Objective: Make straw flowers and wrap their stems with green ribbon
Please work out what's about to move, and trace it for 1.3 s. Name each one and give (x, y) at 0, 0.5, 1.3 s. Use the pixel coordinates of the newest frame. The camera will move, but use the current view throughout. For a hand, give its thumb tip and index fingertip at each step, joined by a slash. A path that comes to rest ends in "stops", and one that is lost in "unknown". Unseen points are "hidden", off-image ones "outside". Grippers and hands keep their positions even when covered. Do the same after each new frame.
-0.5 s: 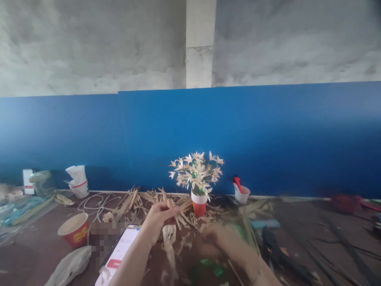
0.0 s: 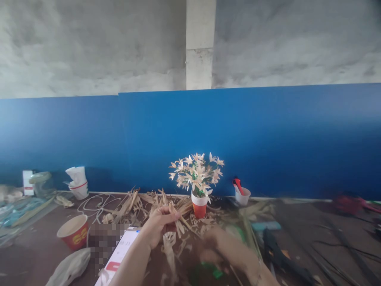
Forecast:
pale straw husk strip: (177, 219) (175, 212) (195, 220)
left hand: (181, 213)/(177, 218) (180, 206)/(177, 211) (196, 223)/(193, 225)
right hand: (202, 258)/(201, 260) (200, 242)/(200, 235) (200, 225)/(202, 216)

